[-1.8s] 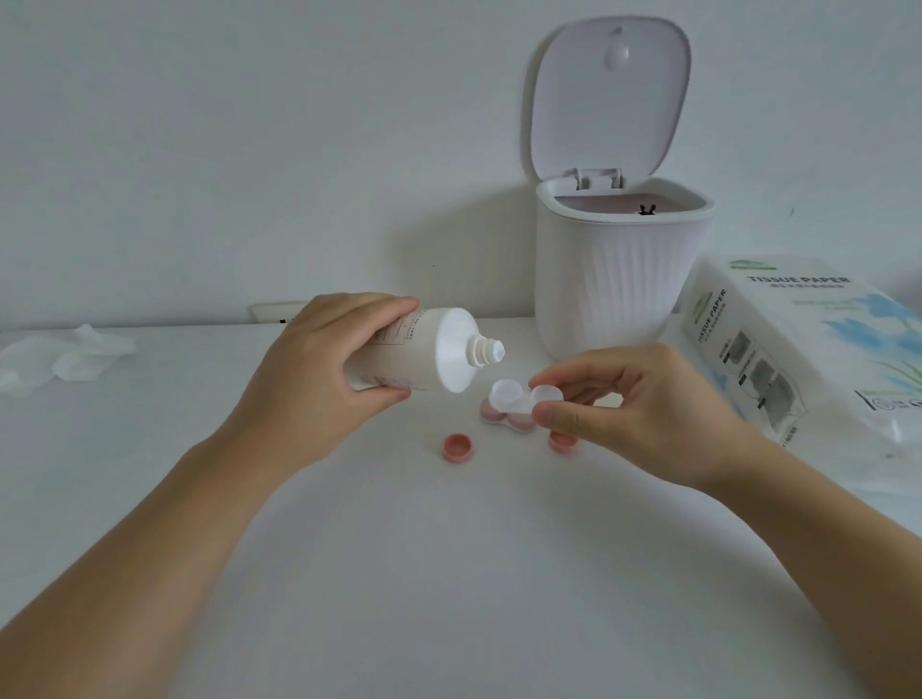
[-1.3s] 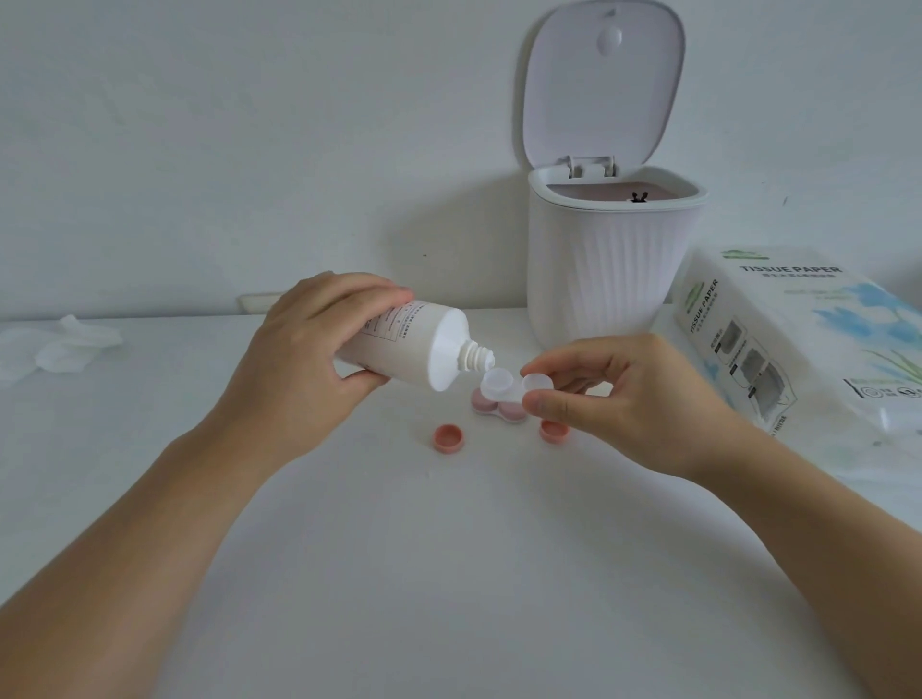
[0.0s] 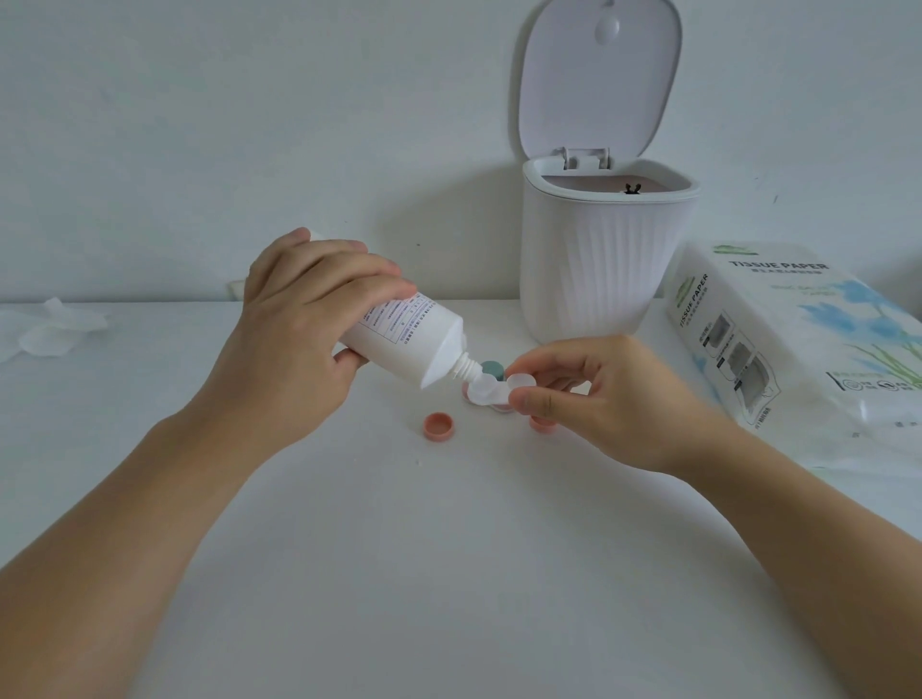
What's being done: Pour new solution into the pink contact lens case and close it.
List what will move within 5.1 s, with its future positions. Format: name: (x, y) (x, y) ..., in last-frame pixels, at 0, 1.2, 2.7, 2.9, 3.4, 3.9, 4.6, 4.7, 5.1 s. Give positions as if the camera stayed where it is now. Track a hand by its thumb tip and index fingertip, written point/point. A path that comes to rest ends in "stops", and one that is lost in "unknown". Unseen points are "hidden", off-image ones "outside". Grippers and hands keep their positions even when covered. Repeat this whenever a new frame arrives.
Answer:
translucent base of coral pink lens case: (501, 389) (500, 388) (507, 366) (512, 369) (494, 445) (486, 445) (458, 450) (458, 450) (481, 417)
left hand: (361, 346)/(398, 288) (360, 349)/(394, 288) (383, 359)/(376, 262) (392, 362)/(381, 263) (407, 374)/(395, 279) (413, 374)/(401, 280) (409, 377)/(397, 283) (407, 377)/(398, 284) (395, 382)/(391, 287)
right hand: (513, 395)/(502, 386) (512, 390)/(503, 383) (524, 369)/(511, 355) (528, 373)/(515, 358) (506, 451)/(498, 431) (502, 439)/(500, 414) (446, 487)/(464, 447) (451, 482)/(467, 448) (498, 434)/(490, 417)

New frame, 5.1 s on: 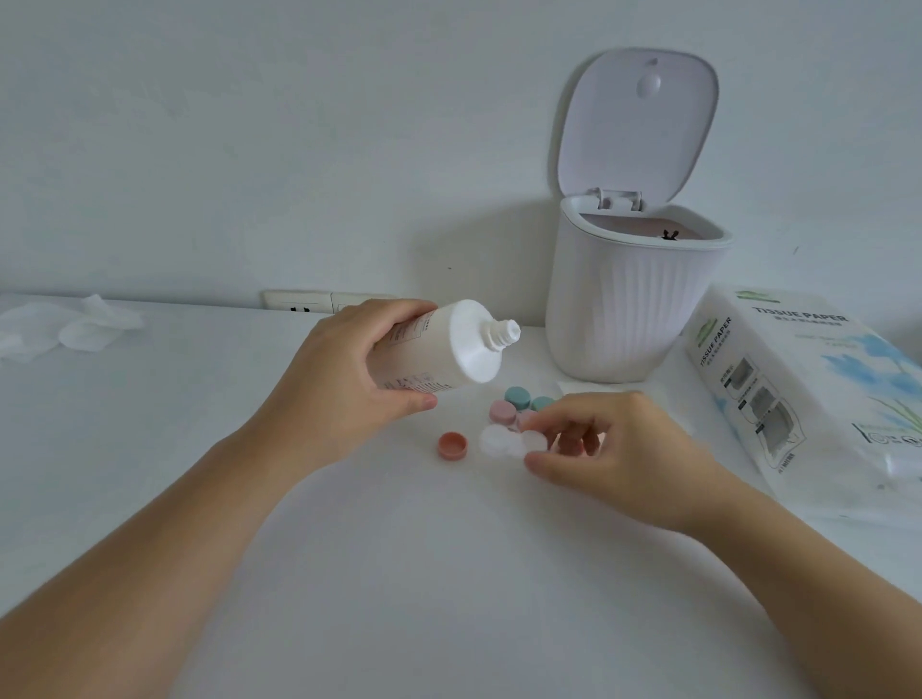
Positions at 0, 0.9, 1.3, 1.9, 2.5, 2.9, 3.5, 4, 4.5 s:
translucent base of coral pink lens case: (513, 442) (548, 410) (544, 416) (534, 423) stops
left hand: (430, 402)/(434, 311) (412, 396)/(427, 313) (409, 388)/(430, 323) (394, 380)/(429, 322) (388, 366)/(430, 317) (385, 366)/(430, 315) (402, 382)/(425, 314) (404, 384)/(423, 312) (393, 371)/(425, 315)
right hand: (529, 460)/(523, 443) (566, 419)/(551, 406) (556, 425)/(550, 416) (547, 431)/(541, 425) (545, 431)/(537, 424) (547, 433)/(541, 427) (548, 427)/(540, 417) stops

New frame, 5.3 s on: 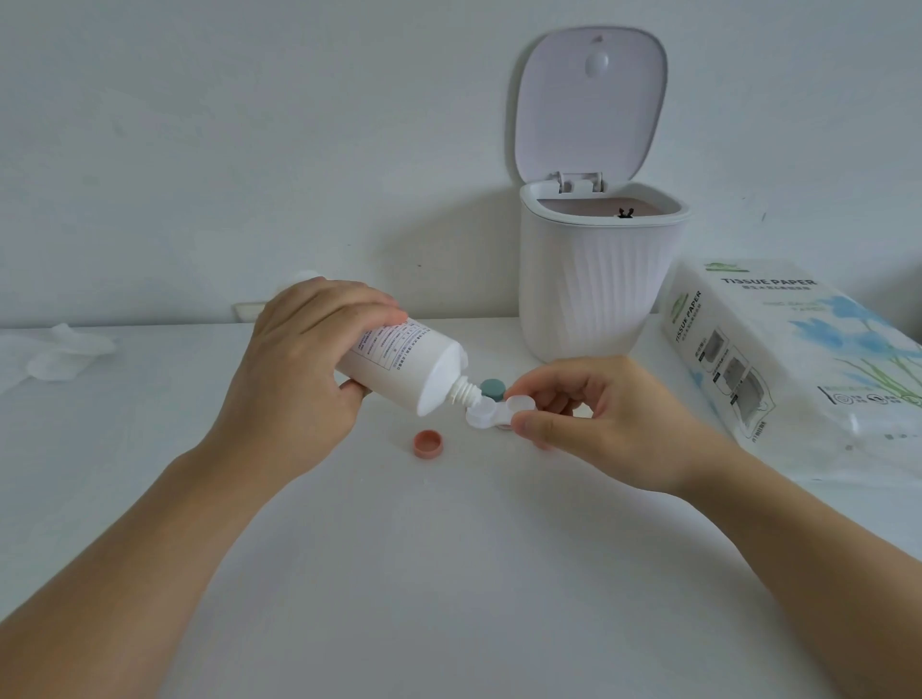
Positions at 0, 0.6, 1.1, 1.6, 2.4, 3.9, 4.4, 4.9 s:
white solution bottle: (386, 353) (375, 331) (369, 329) (362, 317) stops
translucent base of coral pink lens case: (500, 412) (503, 398) (507, 390) (507, 388) (494, 408) (483, 421) (487, 421) (493, 427)
coral pink lens case cap: (543, 445) (543, 445) (543, 445) (543, 445) hidden (521, 395) (510, 411) (513, 423)
left hand: (357, 375)/(390, 318) (385, 385)/(372, 292) (394, 355)/(361, 301) (387, 349)/(321, 268) (487, 426)/(486, 402) (475, 431)/(483, 410) (484, 433)/(484, 407) (488, 437)/(487, 412)
right hand: (515, 418)/(506, 410) (521, 403)/(509, 390) (524, 399)/(513, 378) (524, 397)/(513, 379) (509, 419)/(499, 396) (526, 410)/(513, 372) (513, 429)/(498, 400) (497, 451)/(510, 413)

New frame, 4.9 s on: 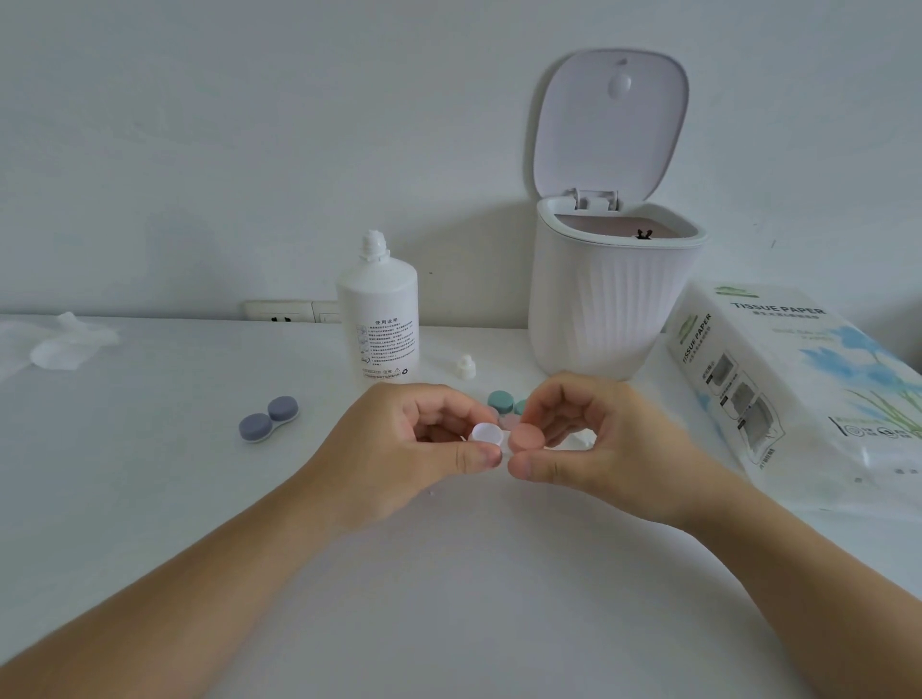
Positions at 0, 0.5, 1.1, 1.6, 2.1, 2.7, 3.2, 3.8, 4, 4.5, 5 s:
coral pink lens case cap: (438, 451) (438, 451) (438, 451) (438, 451) (438, 451) (438, 451) (434, 453) (464, 411) (480, 429) stops
left hand: (500, 451)/(500, 426) (496, 441)/(498, 419) (495, 442)/(496, 420) (499, 446)/(498, 424) (496, 452)/(493, 428) (456, 456)/(452, 413) (450, 449)/(476, 426) (481, 425)/(456, 402) (497, 450)/(478, 419) (495, 464)/(489, 436) (489, 452)/(507, 411)
right hand: (508, 465)/(522, 427) (506, 460)/(504, 409) (524, 449)/(507, 400) (517, 452)/(510, 428) (512, 452)/(505, 427) (527, 436)/(517, 413) (522, 445)/(517, 430) (517, 449)/(508, 438) stops

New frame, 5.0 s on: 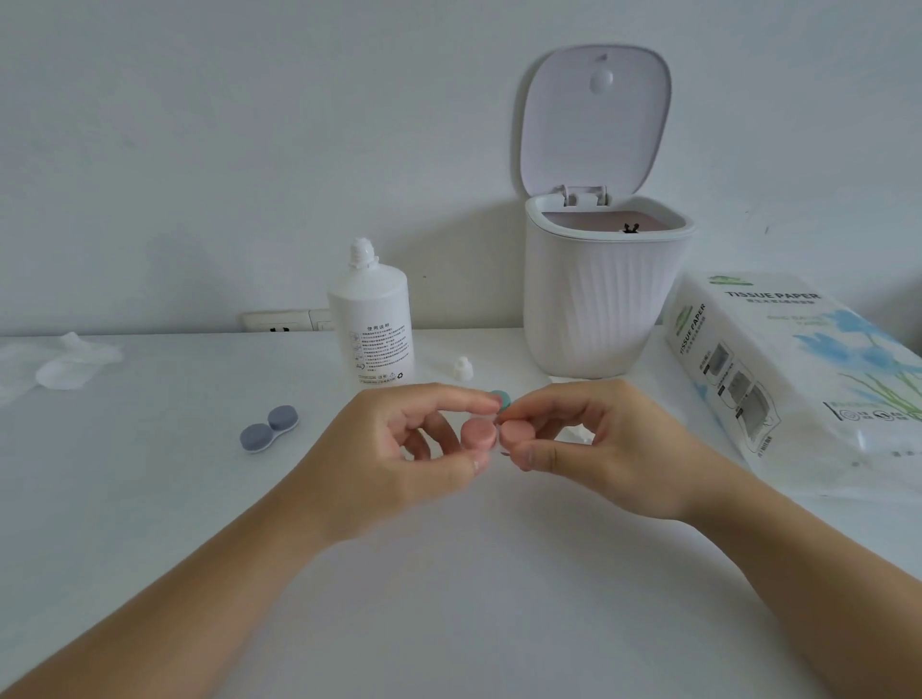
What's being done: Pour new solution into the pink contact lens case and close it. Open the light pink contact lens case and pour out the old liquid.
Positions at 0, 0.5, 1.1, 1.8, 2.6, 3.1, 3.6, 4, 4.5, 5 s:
translucent base of coral pink lens case: (497, 440) (497, 443) (496, 442) (496, 442) (491, 456) (474, 447) (329, 455) (314, 451) (311, 446) (309, 441)
coral pink lens case cap: (517, 434) (516, 437) (516, 437) (514, 436) (511, 450) (491, 447) (344, 459) (335, 449) (327, 438) (320, 427)
coral pink lens case cap: (478, 434) (477, 438) (476, 438) (477, 439) (471, 452) (454, 440) (315, 443) (310, 444) (303, 445) (296, 447)
light pink contact lens case: (495, 422) (495, 422) (495, 422) (495, 422) (495, 422) (495, 422) (496, 422) (494, 440) (500, 450) (497, 467)
light pink lens case cap: hidden hidden hidden hidden hidden (511, 424) (509, 424) (509, 439) (515, 453) (513, 465)
left hand: (483, 452)/(500, 411) (489, 472)/(500, 406) (483, 446)/(473, 431) (495, 461)/(476, 436) (486, 471)/(473, 458) (463, 457)/(455, 451) (318, 456)/(327, 436) (328, 450)/(302, 458) (398, 452)/(360, 442) (495, 480)/(489, 456)
right hand: (513, 451)/(500, 432) (514, 456)/(500, 433) (512, 455)/(497, 432) (511, 454)/(496, 431) (510, 472)/(496, 451) (504, 462)/(495, 418) (507, 418)/(522, 427) (506, 443)/(515, 440) (501, 465)/(517, 442) (501, 480)/(507, 459)

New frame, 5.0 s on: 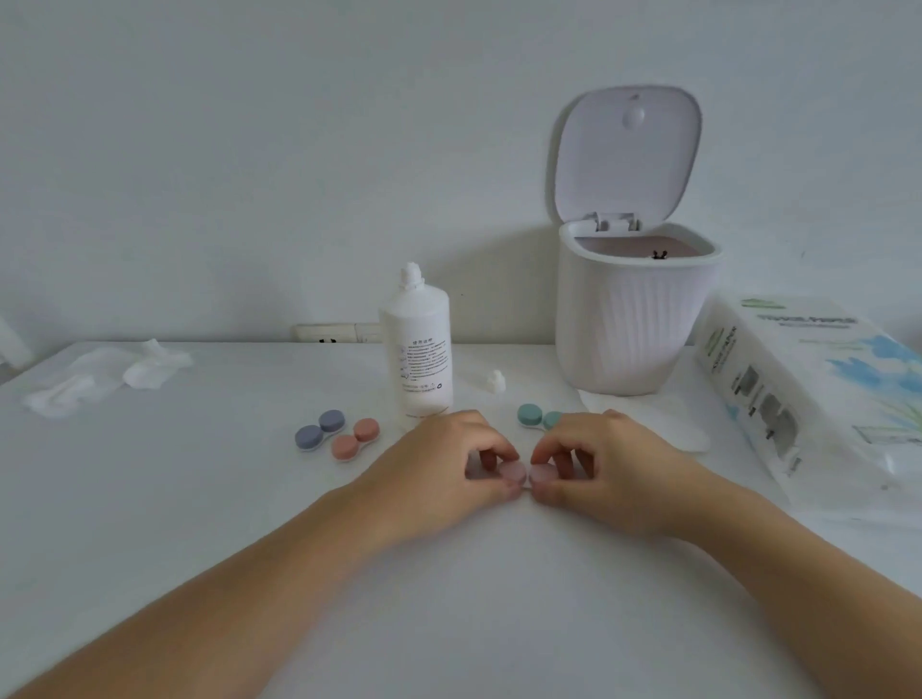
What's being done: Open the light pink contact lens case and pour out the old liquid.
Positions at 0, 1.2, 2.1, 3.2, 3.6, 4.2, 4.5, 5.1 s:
light pink lens case cap: (543, 473) (534, 481) (539, 487) (544, 480) (562, 454) (539, 454) stops
left hand: (525, 487)/(520, 464) (519, 503)/(509, 481) (526, 509)/(514, 486) (522, 507)/(511, 484) (519, 506)/(514, 485) (518, 502)/(511, 483) (518, 503)/(513, 482) (517, 502)/(525, 482)
right hand: (531, 486)/(537, 468) (532, 488)/(525, 455) (523, 502)/(526, 477) (539, 491)/(532, 486) (557, 465)/(565, 454) (552, 462)/(543, 442) (544, 497)/(550, 477) (536, 502)/(542, 492)

